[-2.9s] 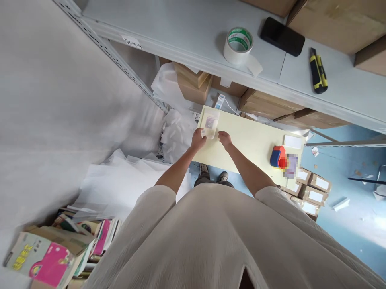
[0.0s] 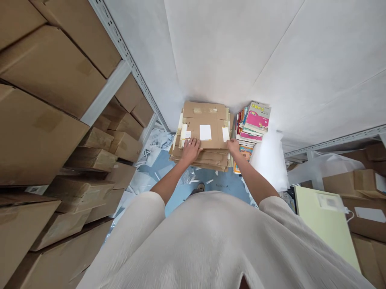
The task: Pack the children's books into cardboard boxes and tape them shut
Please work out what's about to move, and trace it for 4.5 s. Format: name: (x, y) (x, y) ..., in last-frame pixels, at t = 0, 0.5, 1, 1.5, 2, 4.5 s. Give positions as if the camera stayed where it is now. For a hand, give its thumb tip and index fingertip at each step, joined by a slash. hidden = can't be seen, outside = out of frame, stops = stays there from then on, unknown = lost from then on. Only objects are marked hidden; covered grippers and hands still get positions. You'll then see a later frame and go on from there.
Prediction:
cardboard box with white labels: (205, 126) (204, 124) (203, 115) (225, 110) (299, 153) (319, 218)
left hand: (202, 148)/(202, 140) (197, 147)/(197, 139) (196, 143)/(196, 134) (210, 140)/(210, 129) (266, 170)/(272, 160) (300, 203)/(298, 194)
right hand: (226, 142)/(226, 139) (225, 135)/(224, 135) (226, 130)/(225, 129) (248, 132)/(246, 130) (317, 188)/(310, 184) (338, 246)/(336, 244)

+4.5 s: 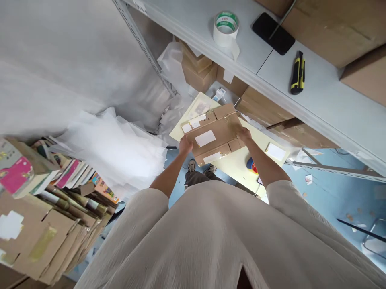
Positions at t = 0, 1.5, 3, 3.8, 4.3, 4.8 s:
cardboard box with white labels: (211, 134) (230, 132) (236, 141) (233, 142) (235, 137) (238, 140)
left hand: (192, 142)/(187, 136) (198, 121)/(196, 117) (217, 129)/(220, 126) (223, 124)/(225, 115) (226, 119)/(227, 110) (229, 124)/(232, 114)

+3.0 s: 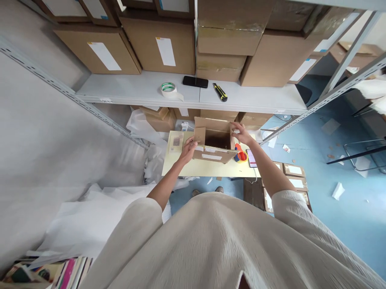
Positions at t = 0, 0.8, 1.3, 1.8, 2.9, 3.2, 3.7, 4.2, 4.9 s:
cardboard box with white labels: (214, 142) (214, 145) (213, 142) (216, 143) (212, 156) (210, 156) stops
blue and orange tape dispenser: (240, 154) (240, 154) (240, 154) (240, 154) (240, 154) (240, 154) (240, 150) (242, 149) (222, 140)
left hand: (197, 141)/(198, 140) (199, 138)/(197, 132) (199, 134)/(197, 129) (203, 136)/(201, 129) (200, 149)/(197, 143) (208, 155)/(209, 149) (210, 159)/(212, 152) (211, 158)/(212, 152) (207, 159)/(211, 152)
right hand: (230, 134)/(229, 123) (228, 138)/(228, 134) (226, 136)/(227, 128) (230, 137)/(232, 128) (222, 151)/(226, 141) (220, 152)/(224, 142) (236, 153)/(237, 156) (236, 153)/(237, 154) (229, 142)/(228, 145)

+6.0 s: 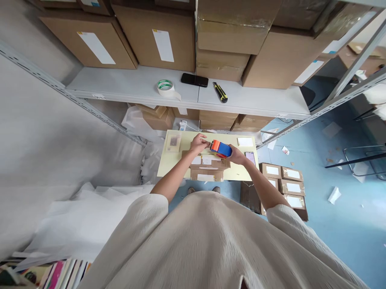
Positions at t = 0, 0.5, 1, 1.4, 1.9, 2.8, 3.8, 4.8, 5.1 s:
blue and orange tape dispenser: (221, 149) (212, 151) (210, 151) (202, 152) (201, 152) (205, 152) (259, 152) (250, 152) (253, 151)
right hand: (223, 158)/(224, 148) (220, 160)/(218, 149) (221, 159)/(220, 150) (218, 158)/(218, 150) (217, 158)/(219, 149) (219, 158)/(216, 150) (261, 160)/(257, 154) (241, 160)/(240, 154) (242, 155)/(243, 157)

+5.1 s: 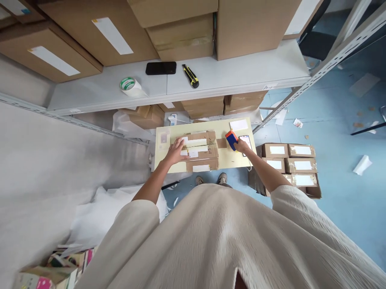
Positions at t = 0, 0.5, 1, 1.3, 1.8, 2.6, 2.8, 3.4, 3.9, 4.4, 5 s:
cardboard box with white labels: (200, 150) (200, 150) (198, 151) (194, 146) (191, 133) (196, 143) (196, 143) (191, 140) (186, 142) (186, 144) (189, 144)
blue and orange tape dispenser: (232, 140) (230, 142) (227, 149) stops
left hand: (190, 156)/(186, 140) (191, 157)/(187, 140) (184, 144)/(179, 135) (179, 139)/(174, 129) (180, 146)/(174, 135) (185, 144)/(178, 134) (184, 143)/(176, 134) (167, 145)/(173, 146) (180, 139)/(183, 135) (182, 160)/(183, 145) (186, 162)/(183, 144)
right hand: (234, 142)/(237, 143) (229, 148)/(231, 148) (217, 139)/(218, 138) (213, 133)/(218, 129) (209, 141)/(216, 133) (210, 137)/(214, 132) (209, 137)/(215, 129) (219, 138)/(215, 140) (196, 132)/(194, 131) (191, 146)/(191, 144) (202, 147)/(212, 133)

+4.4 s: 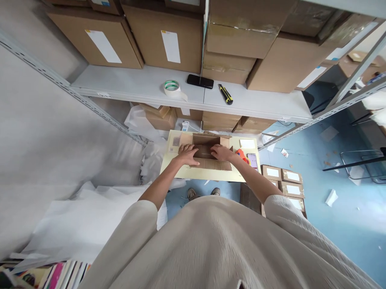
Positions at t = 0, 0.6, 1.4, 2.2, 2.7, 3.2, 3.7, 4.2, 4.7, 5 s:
foam-wrapped children's book: (176, 142) (176, 142) (176, 142) (176, 142) (177, 142) (177, 143) (184, 123) (216, 147) (214, 150) (214, 150)
cardboard box with white labels: (207, 150) (208, 151) (214, 148) (212, 149) (212, 149) (212, 149) (212, 148) (215, 148) stops
left hand: (199, 165)/(200, 151) (200, 168)/(199, 150) (203, 168)/(202, 147) (170, 144)/(171, 142) (173, 147)/(169, 145) (175, 148)/(171, 146) (178, 132)/(172, 130) (212, 146)/(212, 142) (202, 141)/(203, 136) (195, 149)/(191, 141)
right hand: (212, 152)/(209, 151) (218, 156)/(228, 145) (222, 161)/(224, 139) (225, 163)/(225, 141) (227, 164)/(225, 142) (226, 164)/(225, 142) (224, 163)/(224, 140) (225, 161)/(228, 139) (237, 147)/(239, 135) (242, 143)/(240, 144)

